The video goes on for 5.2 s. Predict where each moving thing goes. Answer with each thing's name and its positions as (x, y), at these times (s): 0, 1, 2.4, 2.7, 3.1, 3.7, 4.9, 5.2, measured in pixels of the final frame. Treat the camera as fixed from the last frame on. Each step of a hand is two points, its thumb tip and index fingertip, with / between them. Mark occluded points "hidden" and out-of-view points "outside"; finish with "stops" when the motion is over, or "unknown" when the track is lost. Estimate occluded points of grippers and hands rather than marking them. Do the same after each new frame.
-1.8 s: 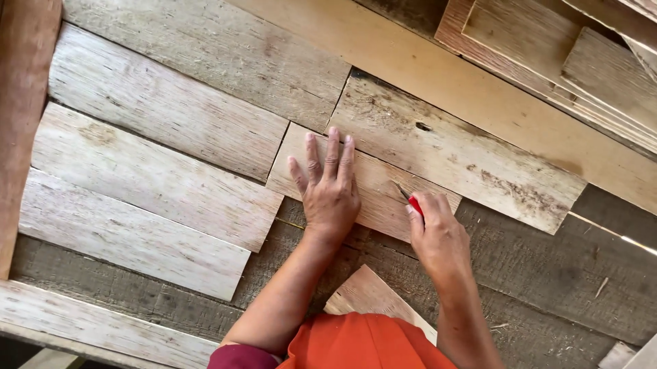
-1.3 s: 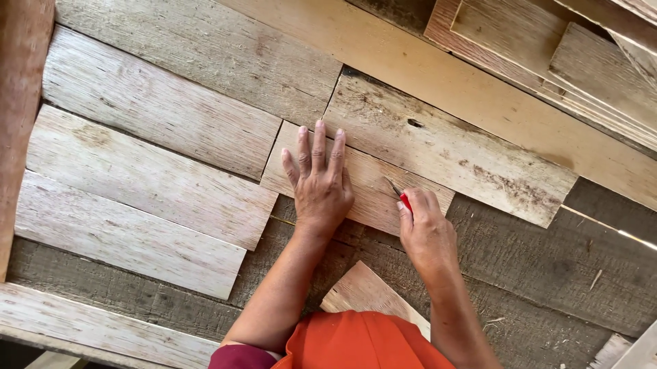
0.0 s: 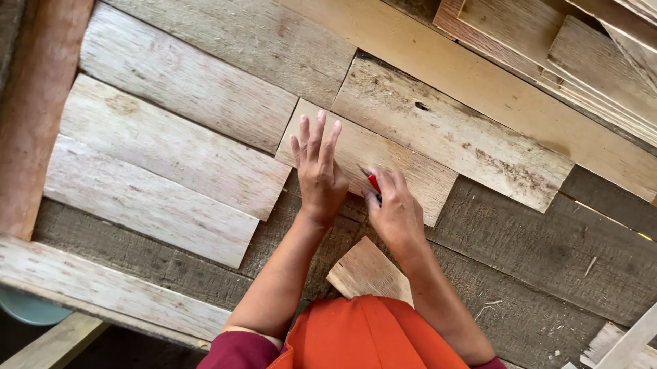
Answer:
red utility knife: (373, 181) (318, 241) (291, 197) (287, 156) (272, 127) (271, 130) (249, 123) (246, 124)
left hand: (327, 158)/(339, 123) (280, 248)/(283, 214) (252, 162)/(248, 132) (241, 143)/(232, 110) (226, 98)/(207, 62) (229, 104)/(207, 64) stops
right hand: (367, 192)/(371, 168) (311, 254)/(316, 237) (265, 194)/(300, 185) (281, 158)/(291, 158) (269, 131)/(281, 133) (271, 134)/(278, 134) (249, 133)/(257, 132) (246, 131)/(255, 131)

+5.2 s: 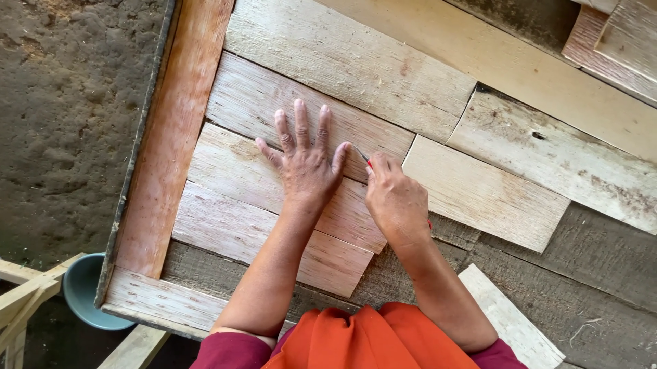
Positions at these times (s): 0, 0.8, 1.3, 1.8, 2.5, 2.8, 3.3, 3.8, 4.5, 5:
red utility knife: (369, 164) (404, 225) (358, 220) (358, 224) (337, 252) (338, 254) (338, 254) (338, 254) (364, 245) (397, 231)
left hand: (346, 147)/(326, 111) (346, 160)/(321, 125) (322, 186)/(316, 161) (323, 187)/(311, 163) (307, 220)/(296, 204) (309, 224)/(293, 219) (302, 222)/(292, 222) (301, 222)/(293, 221) (306, 198)/(284, 176) (315, 175)/(298, 154)
right hand: (371, 172)/(375, 170) (386, 229)/(404, 220) (358, 226)/(365, 217) (359, 229)/(363, 220) (341, 263)/(342, 253) (341, 261)/(342, 255) (339, 262)/(343, 254) (338, 263)/(342, 255) (347, 251)/(363, 235) (379, 239)/(402, 214)

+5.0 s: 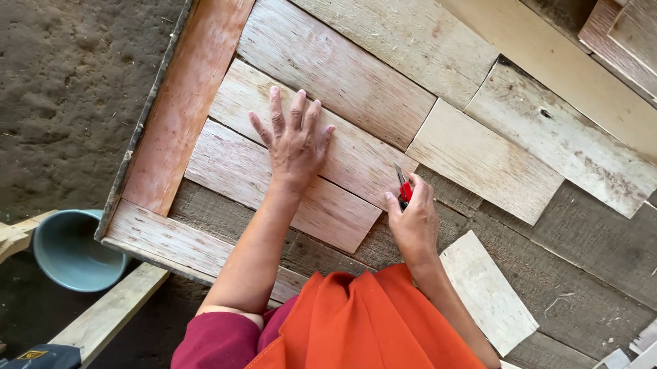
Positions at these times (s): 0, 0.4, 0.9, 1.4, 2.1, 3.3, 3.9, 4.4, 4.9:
red utility knife: (404, 190) (405, 190) (404, 191) (407, 135) (401, 133) (401, 136) (355, 92) (356, 92) (390, 144)
left hand: (333, 126)/(318, 104) (333, 127)/(315, 104) (335, 125)/(316, 97) (358, 111)/(351, 82) (353, 106)/(345, 78) (346, 98)/(335, 75) stops
right hand: (387, 195)/(411, 174) (388, 194)/(411, 173) (387, 193)/(407, 174) (407, 143)/(412, 121) (403, 143)/(405, 125) (406, 144)/(404, 126) (362, 104)/(358, 88) (361, 104)/(357, 87) (392, 148)/(390, 133)

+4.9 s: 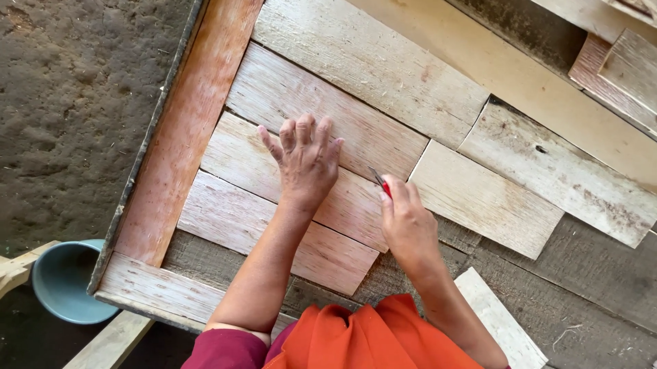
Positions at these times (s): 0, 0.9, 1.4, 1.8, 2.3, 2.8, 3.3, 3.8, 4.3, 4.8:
red utility knife: (386, 189) (372, 245) (356, 277) (401, 294) (460, 330) outside (415, 305) (400, 259) (400, 262) (386, 293)
pale veneer strip with brown streaks: (499, 321) (499, 321) (499, 321) (499, 321) (499, 321) (401, 284) (313, 218) (298, 177) (294, 183) (273, 212)
left hand: (340, 143)/(327, 122) (331, 215)/(322, 191) (332, 249)/(316, 221) (363, 277)/(363, 257) (431, 331)/(443, 309) (386, 316)/(384, 296) (270, 254)/(268, 250) (272, 240)/(242, 217) (261, 229)/(262, 221) (247, 247)/(247, 240)
right hand: (388, 194)/(386, 176) (356, 252)/(370, 236) (345, 285)/(355, 262) (390, 300)/(401, 287) (458, 334)/(463, 333) (458, 367)/(477, 352) (394, 298)/(405, 284) (375, 254)/(389, 239) (378, 261)/(387, 250) (363, 298)/(367, 277)

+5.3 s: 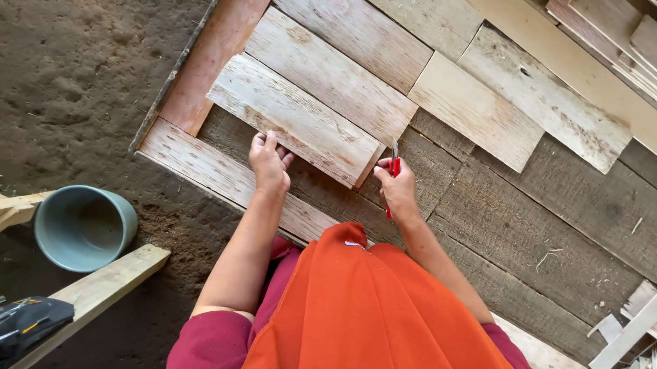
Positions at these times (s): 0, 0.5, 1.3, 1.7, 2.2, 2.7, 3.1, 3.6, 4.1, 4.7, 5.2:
red utility knife: (394, 172) (393, 172) (393, 170) (392, 168) (473, 191) (350, 185) (319, 179) (364, 159) (325, 142) (312, 133) (307, 127)
pale veneer strip with brown streaks: (294, 120) (297, 122) (300, 124) (300, 121) (292, 133) (231, 144) (223, 134) (295, 129) (311, 130) (302, 121) (296, 116)
pinkish-white veneer strip: (370, 166) (370, 166) hidden hidden (388, 193) (468, 223) stops
left hand: (268, 135)/(269, 135) (272, 138)/(274, 138) (275, 143)/(276, 142) (275, 141)/(276, 140) (272, 154)/(272, 153) (219, 167)/(213, 162) (206, 152)/(204, 149) (283, 145)/(277, 142) (288, 138)/(279, 132) (292, 121)/(284, 97) (289, 119)/(279, 93)
right hand: (377, 173)/(381, 166) (376, 172)/(380, 165) (376, 165)/(381, 160) (374, 168)/(383, 160) (467, 196)/(470, 187) (349, 193)/(347, 178) (318, 187)/(306, 169) (353, 165)/(363, 145) (329, 152)/(330, 138) (316, 143)/(318, 128) (312, 135)/(314, 121)

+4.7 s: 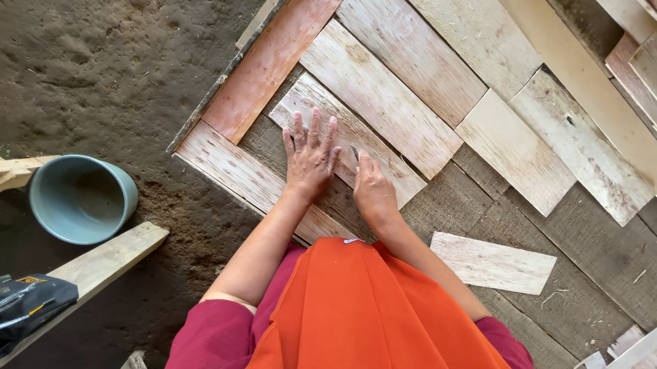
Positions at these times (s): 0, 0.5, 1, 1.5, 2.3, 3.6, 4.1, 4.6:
red utility knife: (357, 159) (353, 152) (353, 151) (354, 152) (354, 151) (383, 190) (456, 236) (476, 250)
left hand: (340, 146)/(334, 119) (337, 144)/(330, 114) (337, 143)/(330, 113) (340, 135)/(331, 105) (330, 116)/(310, 85) (349, 129)/(339, 99) (429, 262)/(445, 232) (436, 241)/(442, 233)
right hand: (361, 170)/(363, 154) (358, 163)/(360, 147) (358, 163)/(359, 146) (360, 164)/(360, 148) (359, 163)/(360, 147) (380, 198)/(384, 185) (451, 247)/(457, 235) (468, 256)/(478, 243)

